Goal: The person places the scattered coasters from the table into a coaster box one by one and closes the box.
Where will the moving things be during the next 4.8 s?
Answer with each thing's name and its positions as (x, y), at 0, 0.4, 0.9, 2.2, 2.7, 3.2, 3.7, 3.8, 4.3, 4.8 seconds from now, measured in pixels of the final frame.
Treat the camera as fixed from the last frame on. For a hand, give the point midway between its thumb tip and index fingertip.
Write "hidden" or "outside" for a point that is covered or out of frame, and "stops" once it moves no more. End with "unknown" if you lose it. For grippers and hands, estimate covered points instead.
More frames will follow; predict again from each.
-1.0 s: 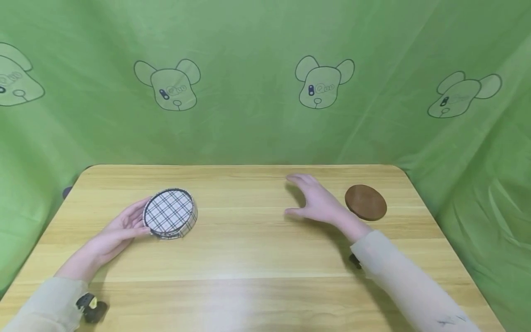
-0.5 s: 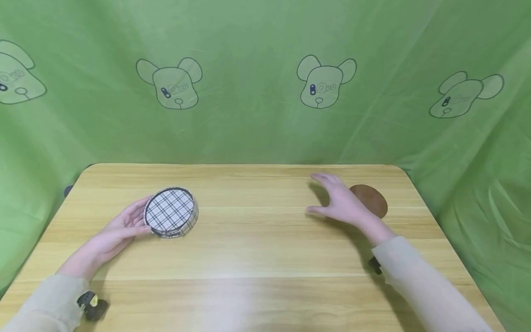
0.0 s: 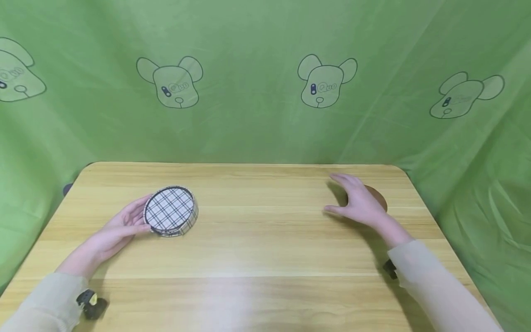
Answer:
round brown wooden coaster: (371, 200) (371, 200) (371, 200) (364, 201) (363, 200) (353, 199) (339, 197) (337, 196) (323, 195) (307, 193)
right hand: (339, 191) (350, 195) (361, 198) (371, 200) (369, 198) (360, 195) (347, 194) (344, 194) (331, 192) (315, 191)

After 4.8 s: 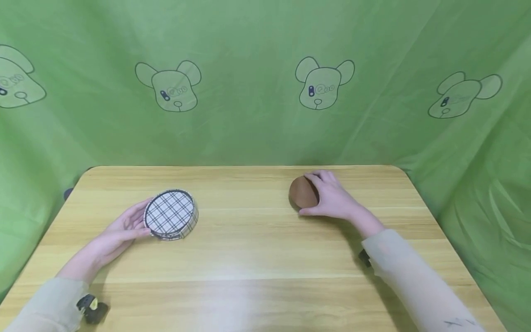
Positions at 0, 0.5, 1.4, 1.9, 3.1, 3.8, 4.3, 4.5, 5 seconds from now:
round brown wooden coaster: (306, 195) (291, 193) (254, 197) (237, 204) (197, 211) (178, 211) (170, 210) (167, 209) (166, 212)
right hand: (315, 192) (299, 192) (264, 196) (248, 203) (209, 210) (191, 211) (183, 209) (181, 208) (178, 212)

